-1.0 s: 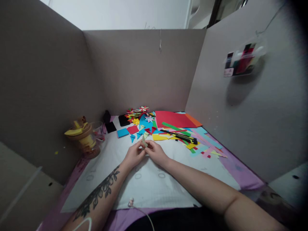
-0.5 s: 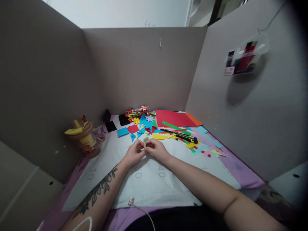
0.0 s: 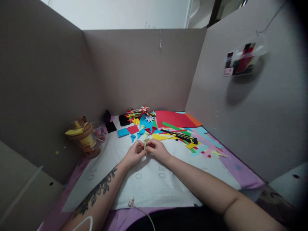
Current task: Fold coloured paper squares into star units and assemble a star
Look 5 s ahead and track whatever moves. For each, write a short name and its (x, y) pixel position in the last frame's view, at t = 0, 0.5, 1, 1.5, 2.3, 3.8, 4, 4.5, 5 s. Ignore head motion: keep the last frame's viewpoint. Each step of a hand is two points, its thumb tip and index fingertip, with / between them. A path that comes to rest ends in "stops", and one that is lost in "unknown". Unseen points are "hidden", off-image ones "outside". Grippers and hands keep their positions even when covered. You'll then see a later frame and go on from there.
pale green paper square: (145, 145) (147, 147) (148, 146) (148, 148) (149, 144) (139, 148) (141, 147) (143, 151) (146, 148)
pale green paper square: hidden hidden hidden hidden (132, 137) (124, 131) stops
left hand: (149, 152)/(144, 148) (149, 151)/(146, 149) (148, 150)/(145, 148) (148, 151)/(145, 148) (130, 138)/(127, 135) (133, 145)/(134, 142) (136, 146)/(136, 145) (136, 149)/(141, 147) (141, 160)/(149, 158)
right hand: (147, 148)/(146, 147) (148, 145)/(149, 148) (149, 145)/(151, 139) (151, 145)/(149, 146) (153, 139)/(155, 142) (169, 132)/(168, 125) (155, 146)/(146, 141) (149, 151)/(148, 154) (151, 151)/(150, 153)

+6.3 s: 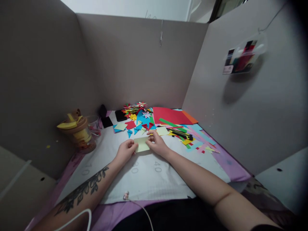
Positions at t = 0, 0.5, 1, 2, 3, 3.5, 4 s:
right hand: (148, 141)/(146, 135) (147, 142)/(144, 143) (145, 144)/(145, 145) (146, 141)/(148, 143) (145, 141)/(147, 142) (145, 141)/(148, 142) (145, 141)/(148, 139)

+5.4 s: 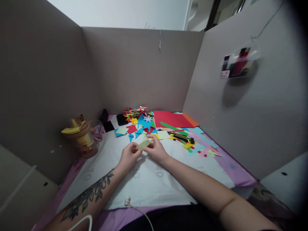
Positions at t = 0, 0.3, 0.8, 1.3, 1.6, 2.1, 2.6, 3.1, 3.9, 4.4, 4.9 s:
pale green paper square: (144, 144) (144, 143) (143, 145) (144, 150) (140, 149) stops
left hand: (141, 151)/(139, 150) (142, 150)/(139, 149) (140, 150)/(139, 148) (141, 151)/(140, 145) (137, 151)/(137, 150) (139, 155)/(144, 155) unknown
right hand: (144, 149)/(147, 139) (146, 145)/(150, 136) (148, 145)/(148, 144) (151, 147)/(147, 149) (146, 153)/(144, 155) (148, 152)/(145, 155) (146, 149)/(147, 151) (145, 149)/(146, 150) (145, 151)/(145, 148) (150, 151)/(145, 154) (148, 154)/(143, 156)

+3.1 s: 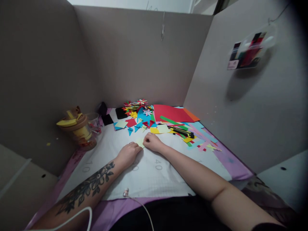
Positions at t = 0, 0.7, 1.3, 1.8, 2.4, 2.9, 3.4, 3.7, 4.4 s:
left hand: (137, 151)/(143, 151) (140, 152)/(141, 152) (137, 151)/(141, 151) (138, 148)/(140, 149) (138, 144)/(138, 146) (138, 144)/(138, 146) (138, 143)/(138, 145) (136, 143)/(138, 142) (134, 142)/(138, 142)
right hand: (144, 142)/(145, 144) (144, 144)/(144, 141) (149, 145)/(144, 147) (147, 147)/(142, 150) (148, 149)/(142, 151) (147, 149)/(141, 151) (145, 151)/(141, 153) (147, 151)/(142, 153) (149, 147)/(144, 150)

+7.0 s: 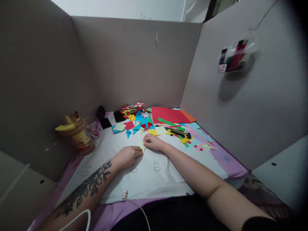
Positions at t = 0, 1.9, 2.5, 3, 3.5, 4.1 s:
left hand: (138, 155)/(144, 157) (140, 155)/(145, 156) (139, 160)/(141, 162) (139, 157)/(141, 159) (137, 151)/(140, 152) (132, 148)/(135, 138)
right hand: (144, 144)/(145, 146) (145, 145)/(146, 138) (146, 143)/(146, 136) (150, 139)/(147, 138) (150, 147)/(145, 150) (149, 147)/(142, 149)

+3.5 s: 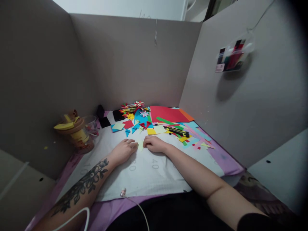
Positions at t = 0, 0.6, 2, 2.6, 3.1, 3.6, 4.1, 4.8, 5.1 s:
left hand: (135, 150)/(139, 150) (131, 147)/(134, 137) (136, 151)/(138, 151) (136, 148)/(136, 150) (136, 146)/(136, 148) (137, 146)/(136, 148) (137, 145)/(136, 147) (132, 142)/(130, 144) (131, 141)/(130, 143)
right hand: (149, 146)/(144, 148) (148, 146)/(141, 147) (145, 148)/(139, 149) (143, 153)/(139, 155) (143, 152)/(140, 154) (143, 152)/(139, 153) (143, 154)/(140, 155) stops

